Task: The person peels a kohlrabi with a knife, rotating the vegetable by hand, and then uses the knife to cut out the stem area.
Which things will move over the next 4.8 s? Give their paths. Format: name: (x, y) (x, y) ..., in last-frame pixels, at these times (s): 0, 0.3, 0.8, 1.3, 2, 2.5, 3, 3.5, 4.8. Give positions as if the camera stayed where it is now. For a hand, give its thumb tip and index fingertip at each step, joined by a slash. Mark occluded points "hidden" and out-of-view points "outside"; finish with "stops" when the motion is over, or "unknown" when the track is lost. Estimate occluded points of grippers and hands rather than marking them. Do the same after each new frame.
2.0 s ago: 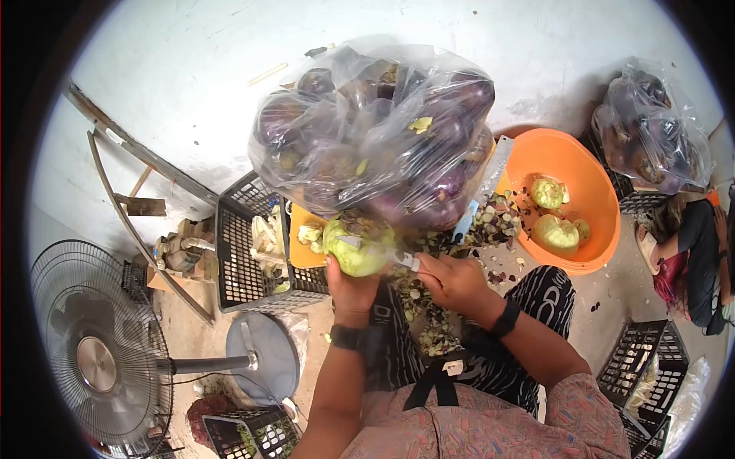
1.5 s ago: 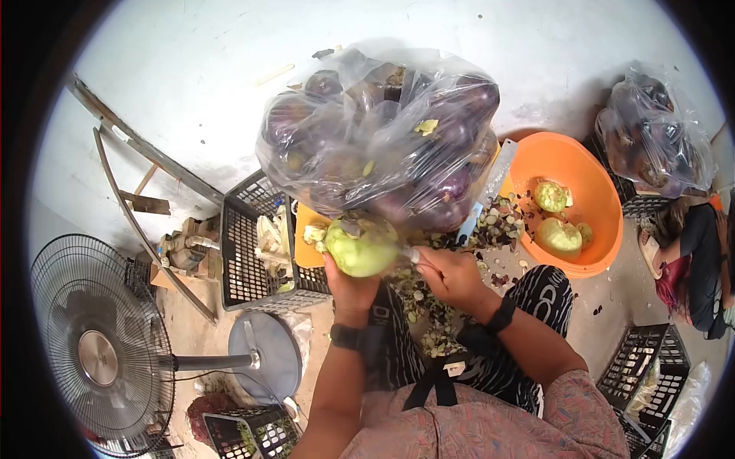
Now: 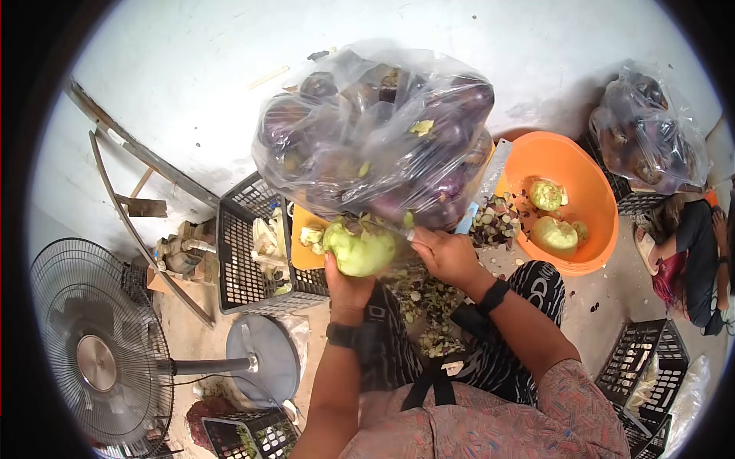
paring knife: (390, 227) (393, 246) (389, 266) (384, 250) (397, 229) (388, 259) (389, 258) (391, 252) (399, 239)
right hand: (417, 245)/(417, 229) (422, 266)/(418, 247) (421, 283)/(415, 260) (412, 269)/(412, 247) (413, 249)/(428, 246) (412, 272)/(422, 265) (410, 276)/(423, 269) (411, 270)/(426, 262) (417, 258)/(429, 251)

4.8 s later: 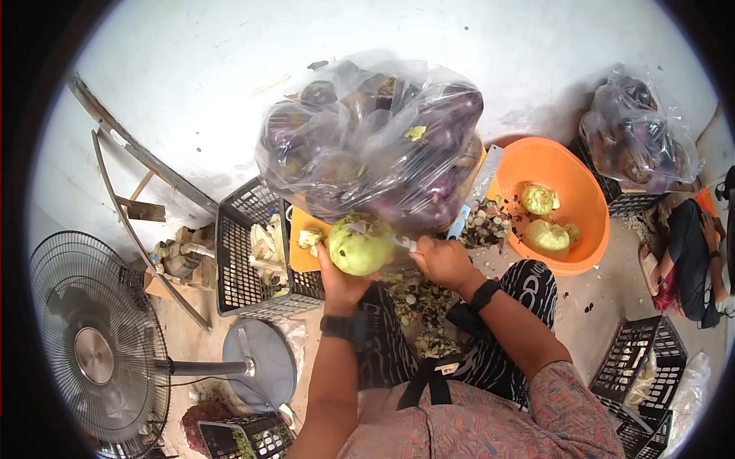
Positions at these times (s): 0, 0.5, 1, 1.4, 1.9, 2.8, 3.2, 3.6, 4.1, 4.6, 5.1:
paring knife: (394, 239) (389, 235) (387, 239) (382, 240) (391, 247) (390, 261) (388, 247) (380, 265) (382, 261) (385, 251) (388, 224)
left hand: (314, 241)/(359, 226) (315, 245)/(356, 229) (316, 256)/(346, 232) (306, 247)/(335, 228) (320, 240)/(355, 222) (310, 247)/(355, 227) (312, 243)/(357, 224) (316, 244)/(351, 223) (310, 245)/(348, 223) (307, 244)/(344, 224) (324, 240)/(362, 225)
right hand: (411, 256)/(423, 250) (407, 251)/(419, 245) (403, 259)/(416, 252) (401, 254)/(412, 244) (409, 264)/(423, 256) (415, 275)/(426, 266) (406, 262)/(421, 253) (405, 277)/(418, 268) (407, 273)/(420, 264) (406, 266)/(421, 258) (403, 243)/(415, 238)

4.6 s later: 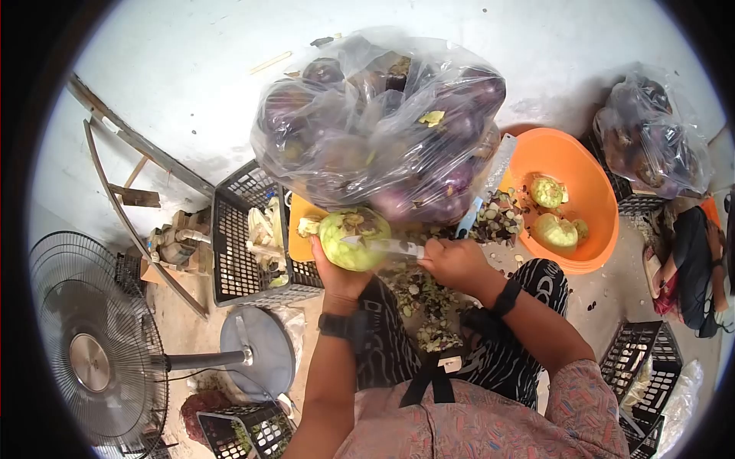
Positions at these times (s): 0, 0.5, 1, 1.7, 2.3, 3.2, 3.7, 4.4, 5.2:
peeled green kohlrabi: (354, 239) (375, 244) (364, 244) (349, 241) (348, 243) (382, 253) (375, 251) (352, 239) (350, 238)
paring knife: (394, 247) (398, 217) (407, 248) (417, 255) (419, 263) (448, 276) (440, 276) (408, 266) (423, 259)
left hand: (308, 237)/(349, 215) (327, 233)/(368, 217) (314, 242)/(348, 218) (303, 243)/(336, 216) (300, 242)/(332, 217) (348, 226)/(377, 225) (339, 227)/(370, 223) (310, 238)/(336, 215) (309, 231)/(338, 213)
right hand: (416, 264)/(433, 255) (414, 239)/(427, 233) (440, 266)/(437, 252) (444, 272)/(439, 260) (451, 273)/(443, 277) (482, 279)/(480, 282) (469, 279)/(465, 286) (432, 283)/(423, 290) (456, 260)/(452, 266)

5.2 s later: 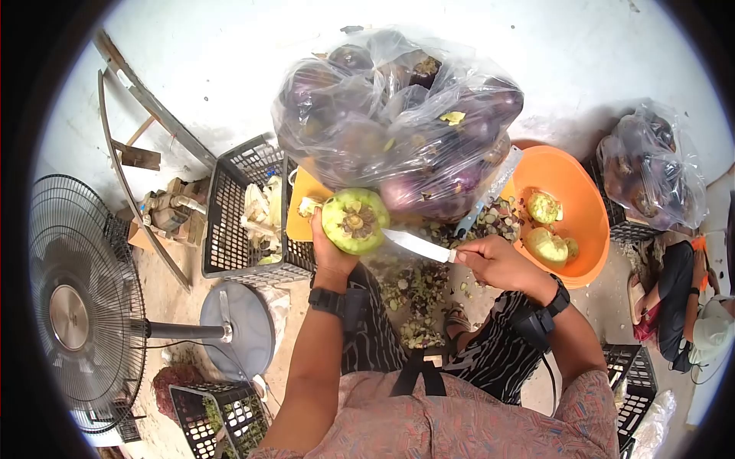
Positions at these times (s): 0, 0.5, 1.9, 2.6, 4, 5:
peeled green kohlrabi: (355, 221) (359, 223) (365, 225) (369, 230) (394, 244) (403, 239)
paring knife: (427, 249) (429, 248) (408, 259) (421, 263) (447, 269) (418, 284)
left hand: (316, 208)/(346, 195) (319, 208)/(352, 196) (325, 214)/(361, 206) (327, 211)/(364, 207) (369, 217)/(390, 218) (371, 217)/(396, 213)
right hand: (459, 254)/(454, 259) (459, 255)/(458, 261) (428, 278)/(417, 282) (442, 275)/(433, 282) (468, 279)/(468, 292) (429, 308)/(416, 312)

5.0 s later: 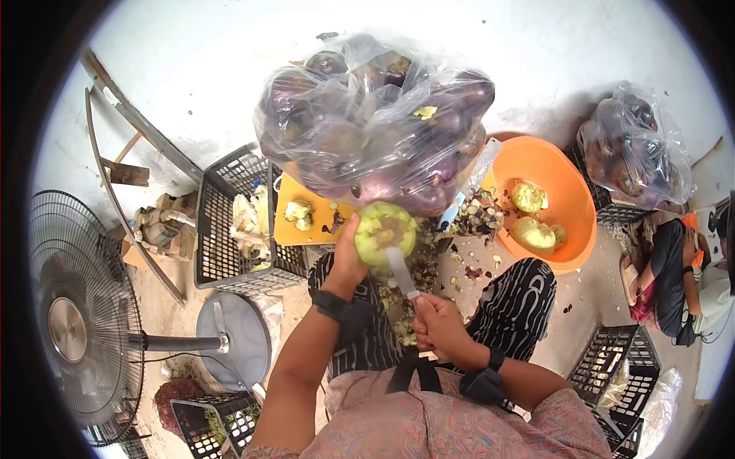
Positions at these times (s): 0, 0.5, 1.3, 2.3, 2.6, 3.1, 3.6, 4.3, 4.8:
peeled green kohlrabi: (386, 234) (381, 244) (359, 230) (368, 232) (367, 239) (372, 239) (355, 227) (366, 233) (360, 228)
paring knife: (403, 275) (421, 269) (386, 274) (387, 272) (407, 265) (411, 264) (378, 272) (402, 262) (388, 264)
left hand: (353, 214)/(377, 209) (346, 225)/(361, 219) (323, 219)/(348, 206) (336, 219)/(352, 210) (339, 224)/(361, 214) (346, 226)/(363, 215) (318, 222)/(344, 205) (339, 222)/(358, 212) (329, 221)/(350, 208)
right hand: (416, 299)/(404, 304) (447, 278)/(444, 284) (401, 293)/(390, 292) (403, 288)/(390, 292) (431, 270)/(425, 278) (434, 275)/(431, 284) (395, 289)/(380, 288) (423, 269)/(416, 277) (406, 281)/(393, 285)

